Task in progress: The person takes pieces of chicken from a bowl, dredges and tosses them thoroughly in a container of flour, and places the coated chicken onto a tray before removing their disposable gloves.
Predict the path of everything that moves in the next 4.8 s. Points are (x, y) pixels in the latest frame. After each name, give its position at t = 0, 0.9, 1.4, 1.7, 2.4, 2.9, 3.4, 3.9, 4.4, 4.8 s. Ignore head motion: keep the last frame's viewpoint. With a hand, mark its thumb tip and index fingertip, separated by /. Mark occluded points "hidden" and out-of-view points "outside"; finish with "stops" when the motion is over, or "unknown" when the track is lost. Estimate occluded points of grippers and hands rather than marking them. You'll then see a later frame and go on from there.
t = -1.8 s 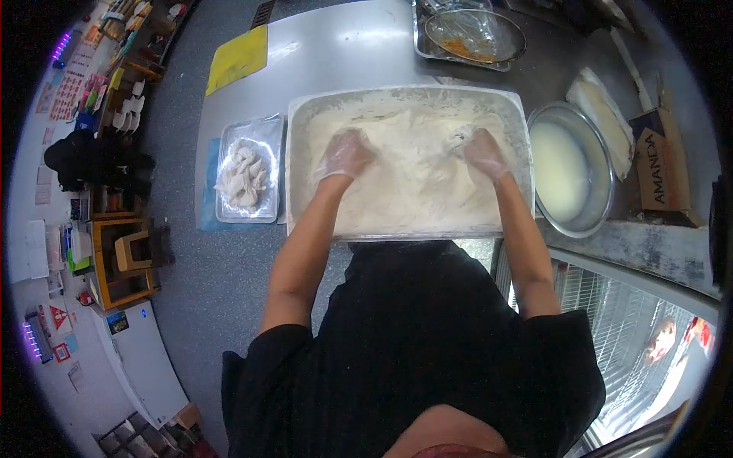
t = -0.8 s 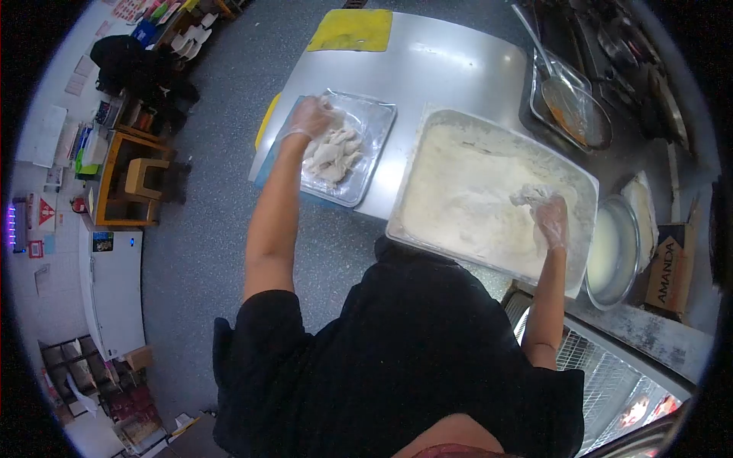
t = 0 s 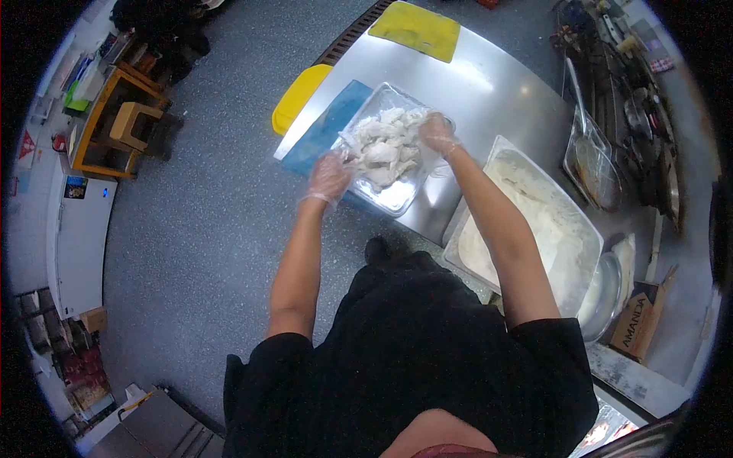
flour-coated chicken piece: hidden hidden hidden (555, 240) (539, 240) (538, 249) (546, 245) (561, 246) (569, 250) (567, 250)
left hand: (358, 160)/(352, 157) (527, 242)/(515, 226) (524, 245)/(511, 231) (521, 255)/(504, 233) (514, 267)/(505, 249) (518, 233)/(508, 221) (502, 235)/(491, 222) (503, 224)/(495, 218) (508, 218)/(499, 210) (509, 222)/(498, 216)
right hand: (419, 124)/(422, 120) (532, 246)/(533, 241) (546, 251)/(537, 244) (555, 243)/(555, 238) (537, 255)/(536, 242) (544, 257)/(544, 251) (555, 248)/(554, 246) (567, 248)/(567, 246) (573, 253)/(575, 248) (577, 251)/(578, 247)

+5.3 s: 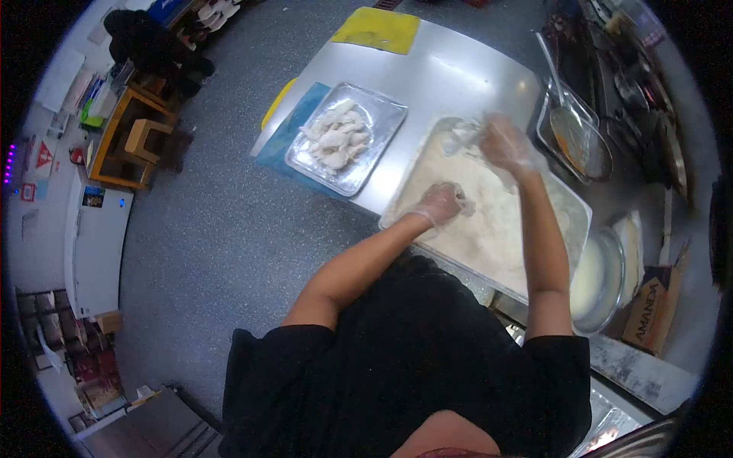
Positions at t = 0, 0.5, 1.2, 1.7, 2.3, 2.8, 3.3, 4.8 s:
flour-coated chicken piece: (463, 135) (350, 112) hidden hidden hidden hidden hidden hidden
flour-coated chicken piece: (463, 202) (413, 169) (314, 127) hidden hidden hidden hidden hidden
left hand: (466, 202)/(459, 197) (414, 170)/(412, 164) (322, 123)/(320, 120) (492, 183)/(486, 171) (466, 213)/(449, 209) (502, 227)/(486, 218) (491, 229)/(482, 217) (502, 205)/(507, 200)
right hand: (483, 133)/(483, 126) (365, 108)/(369, 105) (530, 196)/(531, 198) (501, 196)/(505, 196) (516, 252)/(516, 247) (506, 229)/(498, 223) (496, 228)/(501, 221) (573, 207)/(536, 197)

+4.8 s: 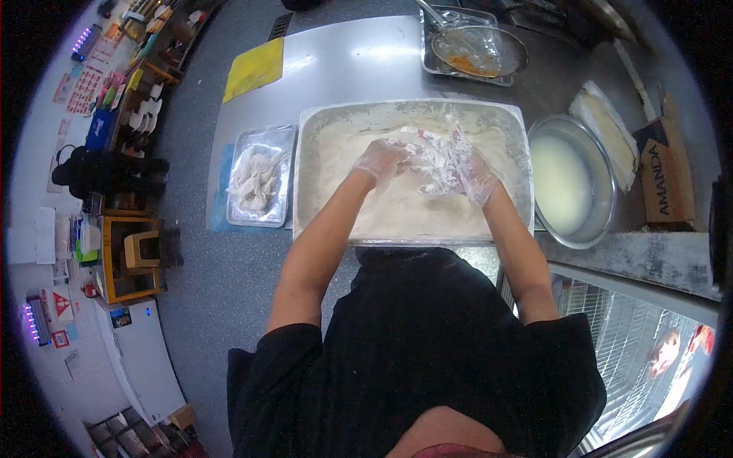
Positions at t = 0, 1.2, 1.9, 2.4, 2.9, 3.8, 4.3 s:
floury clear disposable glove: (449, 163) (291, 151) (122, 264) (117, 220) (119, 170) (148, 158) (183, 168)
left hand: (404, 160)/(409, 152) (271, 138)/(275, 129) (112, 249)/(111, 244) (110, 218)/(111, 215) (116, 159)/(119, 157) (146, 141)/(150, 142) (172, 154)/(178, 154)
right hand: (459, 119)/(418, 134) (433, 188)/(432, 179) (188, 306)/(190, 301) (165, 245)/(167, 237) (177, 213)/(184, 208) (200, 257)/(203, 257) (195, 272)/(198, 273)

